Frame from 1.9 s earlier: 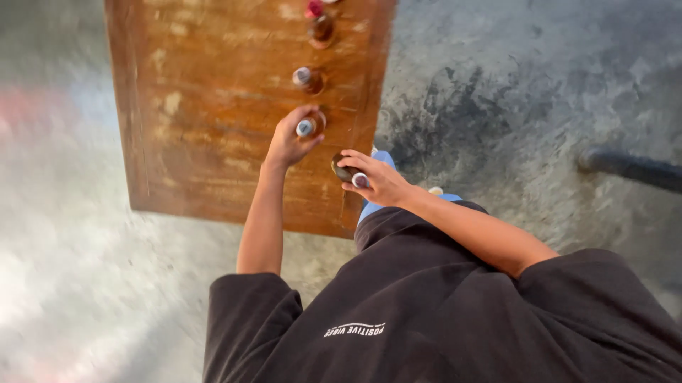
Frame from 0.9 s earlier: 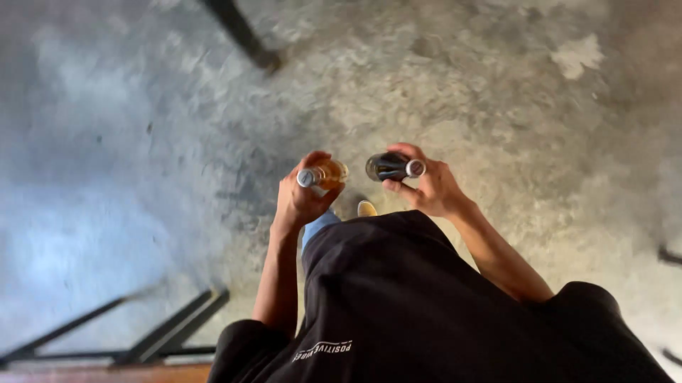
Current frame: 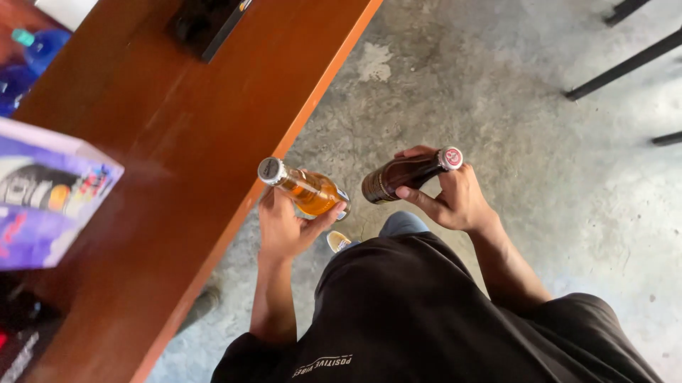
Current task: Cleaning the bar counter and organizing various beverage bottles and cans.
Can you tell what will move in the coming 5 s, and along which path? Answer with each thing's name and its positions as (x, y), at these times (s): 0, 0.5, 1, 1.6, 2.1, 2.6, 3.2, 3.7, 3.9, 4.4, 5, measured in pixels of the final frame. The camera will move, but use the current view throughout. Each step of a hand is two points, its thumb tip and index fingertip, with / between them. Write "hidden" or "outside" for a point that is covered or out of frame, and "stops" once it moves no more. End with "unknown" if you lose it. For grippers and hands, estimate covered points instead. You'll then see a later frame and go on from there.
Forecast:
tall dark beer bottle with orange-red label: (407, 174) outside outside outside outside outside outside outside outside outside outside
golden beer bottle with blue-white label: (307, 189) (322, 34) outside outside outside outside outside outside outside outside outside
left hand: (345, 209)/(308, 177) (358, 55)/(318, 19) outside outside outside outside outside outside outside outside outside
right hand: (394, 192)/(403, 156) (409, 27)/outside outside outside outside outside outside outside outside outside outside

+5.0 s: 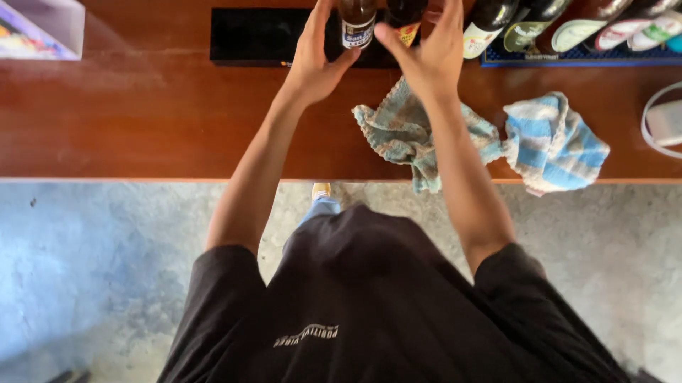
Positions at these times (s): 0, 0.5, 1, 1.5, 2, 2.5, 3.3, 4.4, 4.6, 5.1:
left hand: (356, 51)/outside (270, 206)/(223, 172) outside outside outside outside outside outside outside outside
right hand: (376, 32)/outside (290, 205)/(292, 174) (136, 368)/(120, 355) outside outside outside outside outside outside outside

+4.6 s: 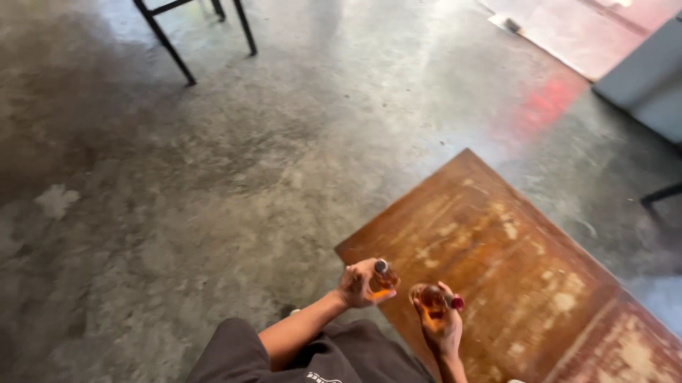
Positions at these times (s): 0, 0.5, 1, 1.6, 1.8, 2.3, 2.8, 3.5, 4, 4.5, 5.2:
amber beer bottle with silver cap and pink label: (383, 279) (152, 248) (45, 229) outside outside outside outside outside outside outside outside
amber beer bottle with red cap and red label: (434, 300) (244, 218) (134, 162) (40, 111) outside outside outside outside outside outside outside
left hand: (390, 290)/(388, 274) (170, 249)/(146, 246) (64, 215)/(35, 223) outside outside outside outside outside outside outside outside
right hand: (416, 304)/(438, 285) (223, 237)/(224, 202) (124, 178)/(104, 149) (27, 116)/(3, 99) outside outside outside outside outside outside outside

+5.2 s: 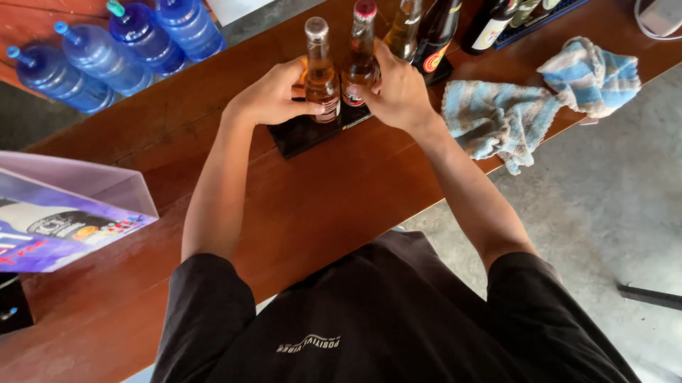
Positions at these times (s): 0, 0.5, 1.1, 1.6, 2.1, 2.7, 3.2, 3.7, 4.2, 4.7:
amber beer bottle with red cap and red label: (360, 62) (361, 69) (358, 74) (358, 77) (358, 79) (357, 72) (357, 72) (357, 72) (357, 72) hidden
left hand: (317, 111)/(323, 76) (335, 105)/(322, 77) (337, 99)/(322, 70) (330, 98)/(321, 68) (317, 98)/(318, 62) (319, 106)/(295, 54) (311, 145)/(269, 101) (313, 156)/(265, 125) (367, 310)/(319, 332) outside
right hand: (359, 90)/(367, 44) (350, 78)/(364, 52) (358, 71)/(361, 53) (357, 65)/(365, 52) (360, 62)/(367, 65) (368, 74)/(385, 35) (413, 147)/(415, 142) (423, 151)/(425, 147) (377, 252)/(372, 244) outside

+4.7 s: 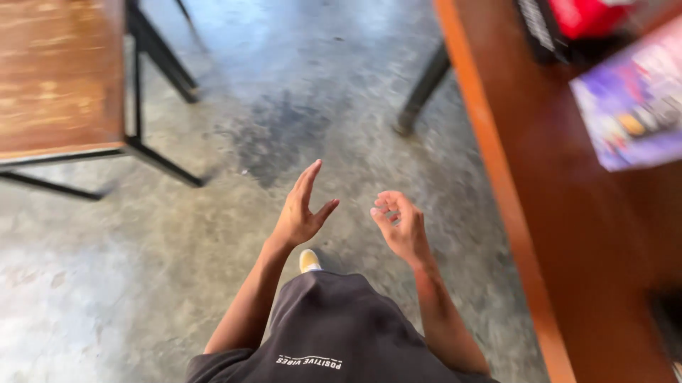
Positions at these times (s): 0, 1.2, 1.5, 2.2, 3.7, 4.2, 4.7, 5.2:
stubby brown beer bottle with white label: hidden outside outside outside outside (170, 26) (192, 94) (314, 117)
left hand: (338, 204)/(320, 164) outside outside outside outside (170, 23)/(169, 43) (184, 91)/(203, 108) (290, 121)/(330, 129)
right hand: (374, 212)/(380, 200) outside outside outside outside outside/(162, 22) (184, 62)/(191, 91) (301, 90)/(324, 112)

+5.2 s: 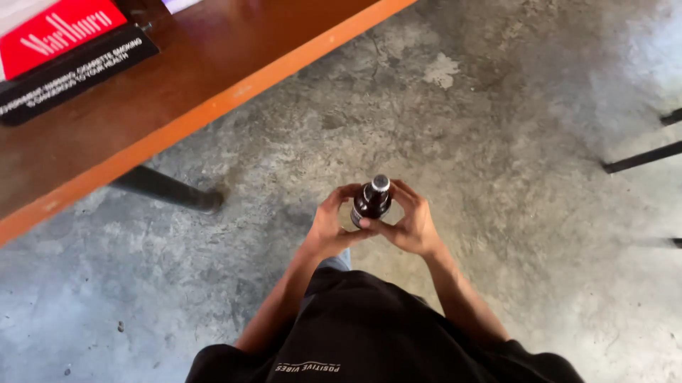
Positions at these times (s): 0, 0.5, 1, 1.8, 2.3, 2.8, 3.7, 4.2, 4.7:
stubby brown beer bottle with white label: (372, 202) (345, 6) outside outside outside outside outside outside hidden
left hand: (376, 233)/(364, 189) (353, 41)/(337, 2) outside outside outside outside outside (346, 44)/(319, 33) (382, 301)/(361, 331)
right hand: (357, 225)/(371, 188) (330, 28)/outside outside outside outside outside outside (351, 41)/(324, 13) (354, 262)/(315, 267)

